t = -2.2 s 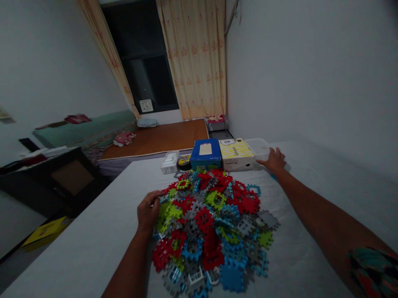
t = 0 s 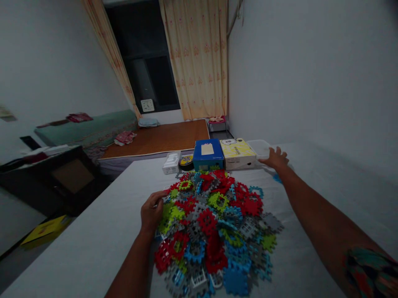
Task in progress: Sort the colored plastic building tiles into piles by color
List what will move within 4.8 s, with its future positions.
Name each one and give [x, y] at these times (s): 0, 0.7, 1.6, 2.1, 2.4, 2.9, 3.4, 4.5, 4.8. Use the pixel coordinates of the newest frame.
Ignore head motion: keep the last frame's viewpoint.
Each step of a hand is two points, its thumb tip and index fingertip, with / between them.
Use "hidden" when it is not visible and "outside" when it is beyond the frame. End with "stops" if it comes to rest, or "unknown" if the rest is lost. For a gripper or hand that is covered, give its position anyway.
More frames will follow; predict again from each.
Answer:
clear plastic container: [261, 150] [265, 148] [211, 142] [215, 140] [219, 141] stops
red square tile: [252, 204] [252, 204] [252, 204] [252, 204] [252, 204] [252, 204] [252, 200] [262, 183] [262, 183]
right hand: [258, 158]/[270, 148] [258, 156]/[271, 149] [206, 148]/[218, 140] [212, 145]/[224, 135] [251, 163]/[250, 165] [255, 186]/[251, 185] [253, 206]/[248, 195] [284, 184]/[274, 175] [283, 184]/[276, 178]

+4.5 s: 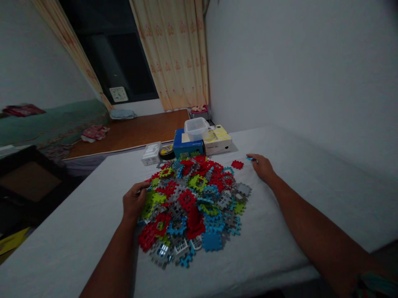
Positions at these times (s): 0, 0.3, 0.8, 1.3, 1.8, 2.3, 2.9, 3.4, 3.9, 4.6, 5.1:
solid blue square tile: [252, 159] [252, 156] [276, 157] stops
red square tile: [238, 165] [238, 165] [238, 165] [242, 160] [244, 159] [244, 159] [244, 159] [244, 159] [244, 159] hidden hidden
red square tile: hidden hidden hidden [228, 179] [229, 175] [231, 168] [245, 158] [245, 159] [244, 159] hidden hidden
red window tile: [187, 200] [187, 200] [187, 200] [187, 200] [187, 200] [187, 200] [187, 200] [184, 199] [168, 184] [161, 174] [198, 188]
red plastic tile: hidden hidden hidden hidden hidden hidden hidden [225, 182] [224, 172] [245, 158] [245, 158]
left hand: [144, 190]/[150, 185] [145, 189]/[151, 185] [146, 189]/[150, 185] [146, 189]/[151, 185] [147, 189]/[151, 186] [145, 189]/[149, 185] [158, 186]/[163, 180] [187, 206]/[189, 191] [163, 182]/[160, 177] [158, 181]/[157, 174] [191, 198]/[197, 188]
right hand: [254, 163]/[247, 156] [254, 163]/[248, 158] [256, 161]/[252, 157] [244, 165]/[239, 158] [231, 182]/[227, 175] [226, 173]/[234, 171] [248, 155]/[251, 150] [231, 163]/[229, 164] [222, 172]/[220, 169] [252, 150]/[251, 149] [203, 190]/[194, 186]

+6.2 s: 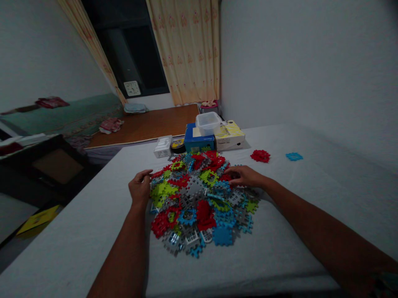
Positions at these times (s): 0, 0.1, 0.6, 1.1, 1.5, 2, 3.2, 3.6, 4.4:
red plastic tile: [228, 176] [228, 175] [258, 154] [260, 153] [260, 153] hidden hidden hidden hidden
red plastic tile: hidden hidden [228, 172] [228, 172] [229, 171] [257, 152] hidden hidden hidden
red openwork tile: hidden hidden hidden hidden hidden hidden [245, 155] [250, 155] [260, 154]
right hand: [228, 184]/[224, 175] [227, 184]/[224, 177] [263, 151]/[263, 151] [234, 166]/[228, 161] [228, 176]/[226, 165] [252, 155]/[257, 150] [244, 161]/[244, 156] [245, 164]/[244, 161] [242, 182]/[236, 180]

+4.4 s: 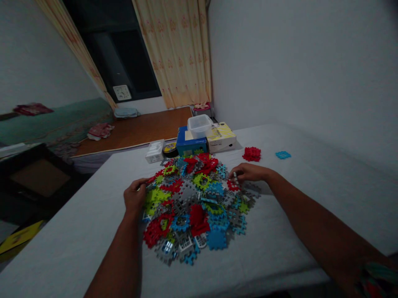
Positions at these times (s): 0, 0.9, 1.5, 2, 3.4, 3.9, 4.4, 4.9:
red plastic tile: [233, 185] [234, 183] [251, 152] [249, 153] hidden hidden hidden hidden
right hand: [235, 183]/[229, 182] [239, 191]/[232, 180] [250, 156]/[252, 146] [246, 160]/[249, 147] [230, 133]/[231, 134] [223, 136]/[221, 134] [227, 135]/[224, 134] [226, 175]/[219, 167]

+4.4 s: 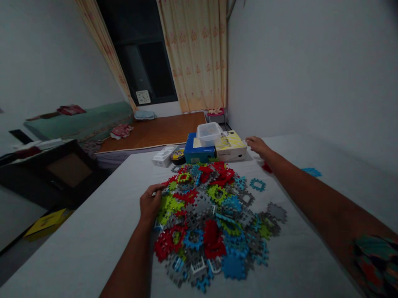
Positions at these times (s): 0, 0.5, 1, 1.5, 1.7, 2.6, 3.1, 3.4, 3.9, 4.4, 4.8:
red plastic tile: hidden [227, 175] [227, 175] [228, 174] [238, 171] [274, 164] [275, 163] [275, 163] hidden hidden hidden
blue open frame tile: [257, 185] [257, 185] [257, 185] [257, 185] [257, 185] [257, 185] [258, 183] [259, 183] [317, 170] [316, 166] [316, 166]
right hand: [245, 144]/[242, 143] [243, 188]/[235, 179] [245, 179]/[241, 178] [236, 175]/[231, 173] [242, 172]/[241, 170] [281, 164]/[280, 160] [257, 186]/[254, 179] [258, 185]/[255, 180] [316, 169]/[321, 165] [305, 175]/[299, 172] [288, 169]/[283, 166]

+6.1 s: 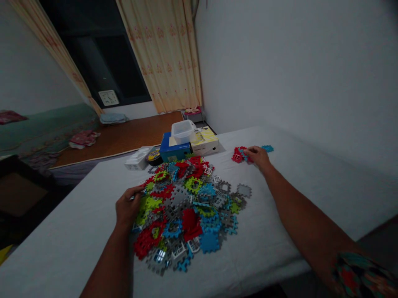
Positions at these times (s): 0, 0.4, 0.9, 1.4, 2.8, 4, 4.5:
blue openwork tile: [244, 154] [252, 152] [266, 149] [266, 149] hidden hidden hidden
blue gear-edged tile: [208, 190] [208, 190] [208, 190] [207, 190] [267, 149] [264, 150] hidden
solid blue tile: hidden hidden hidden hidden [217, 181] [220, 169] [267, 148]
left hand: [139, 193]/[143, 189] [139, 193]/[143, 189] [139, 193]/[143, 189] [139, 193]/[144, 190] [140, 193]/[143, 189] [159, 197]/[161, 188] [155, 192]/[156, 187]

